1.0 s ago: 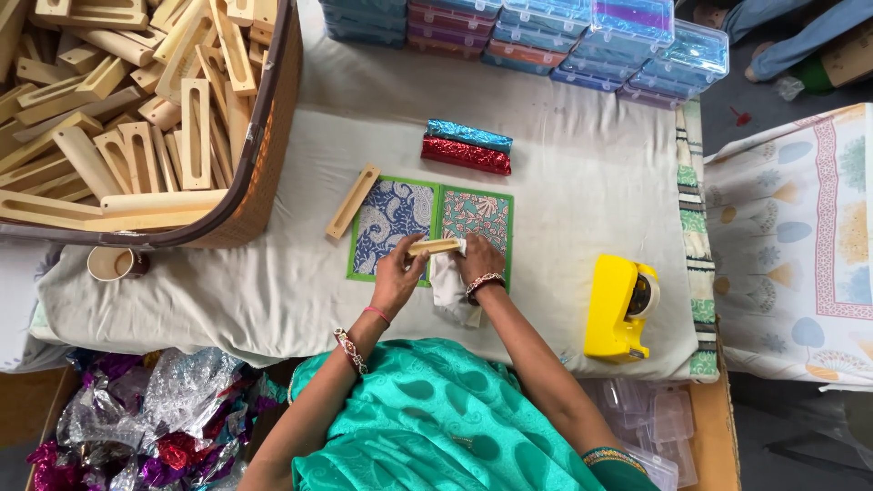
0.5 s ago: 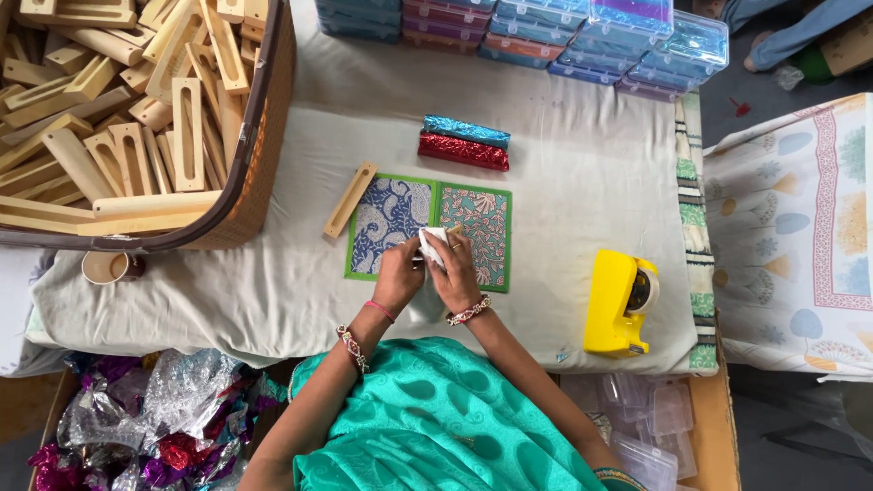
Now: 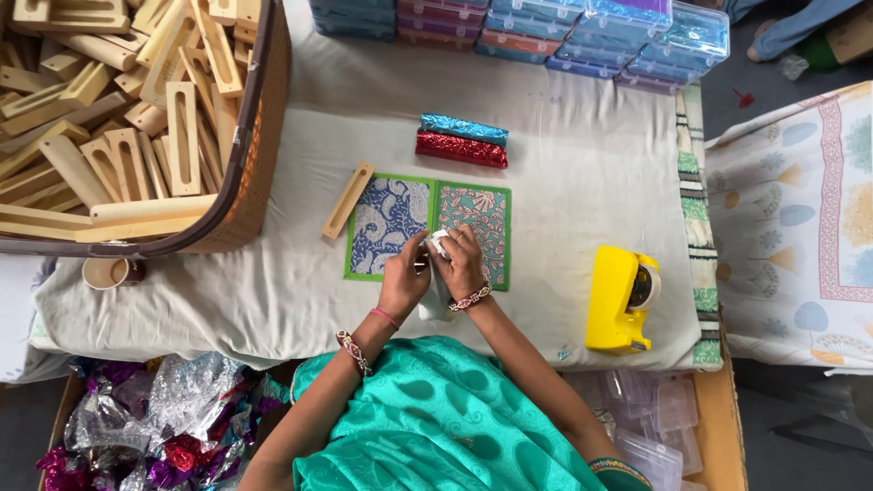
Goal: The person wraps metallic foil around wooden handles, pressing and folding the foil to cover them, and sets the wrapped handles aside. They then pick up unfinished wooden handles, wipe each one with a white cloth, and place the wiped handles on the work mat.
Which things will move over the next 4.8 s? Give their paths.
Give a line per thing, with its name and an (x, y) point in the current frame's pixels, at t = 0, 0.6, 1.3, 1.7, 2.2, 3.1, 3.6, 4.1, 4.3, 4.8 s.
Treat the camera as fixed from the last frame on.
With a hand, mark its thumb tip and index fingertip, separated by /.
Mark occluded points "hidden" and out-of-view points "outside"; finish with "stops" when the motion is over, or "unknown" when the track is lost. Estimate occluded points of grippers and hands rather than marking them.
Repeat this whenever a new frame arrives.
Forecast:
slotted wooden handle: hidden (435, 243) (433, 246) (440, 250) (421, 231) (426, 244) (430, 234) (425, 235) stops
white cloth: (438, 254) (440, 281) (448, 287) (427, 286) (463, 286) (458, 276) (410, 266) (437, 253) (413, 268) (429, 255)
left hand: (427, 263)/(428, 230) (418, 262)/(413, 240) (421, 264)/(414, 244) (414, 267)/(414, 258) (394, 253)/(399, 244) (398, 256)/(404, 252) (400, 256)/(404, 246) (400, 256)/(404, 245) (397, 256)/(402, 245) (391, 255)/(400, 252)
right hand: (428, 247)/(436, 240) (456, 248)/(458, 226) (464, 254)/(458, 234) (435, 268)/(424, 238) (473, 267)/(473, 240) (454, 221)/(466, 216) (424, 269)/(412, 252) (444, 247)/(436, 226) (420, 274)/(411, 250) (433, 261)/(426, 229)

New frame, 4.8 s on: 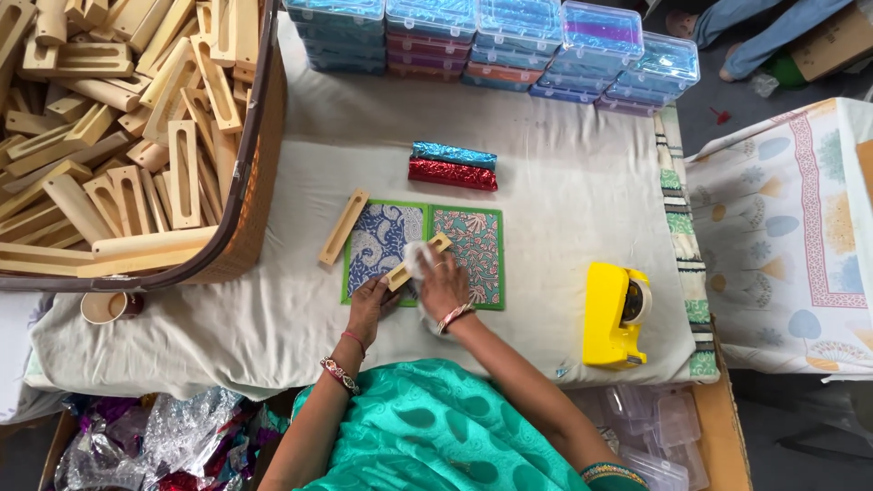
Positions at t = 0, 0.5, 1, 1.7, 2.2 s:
slotted wooden handle: (417, 262) (418, 266) (414, 256) (412, 259) (465, 299)
slotted wooden handle: (344, 226) (344, 226) (344, 226) (350, 227) (429, 254)
white cloth: (421, 276) (433, 282) (585, 265) (574, 259) (574, 259)
left hand: (385, 278)/(393, 274) (385, 277)/(393, 271) (385, 270)/(390, 259) (350, 258)/(329, 238) (398, 261)/(408, 245)
right hand: (426, 282)/(417, 250) (439, 286)/(442, 252) (602, 246)/(604, 226) (435, 267)/(428, 240) (470, 301)/(461, 291)

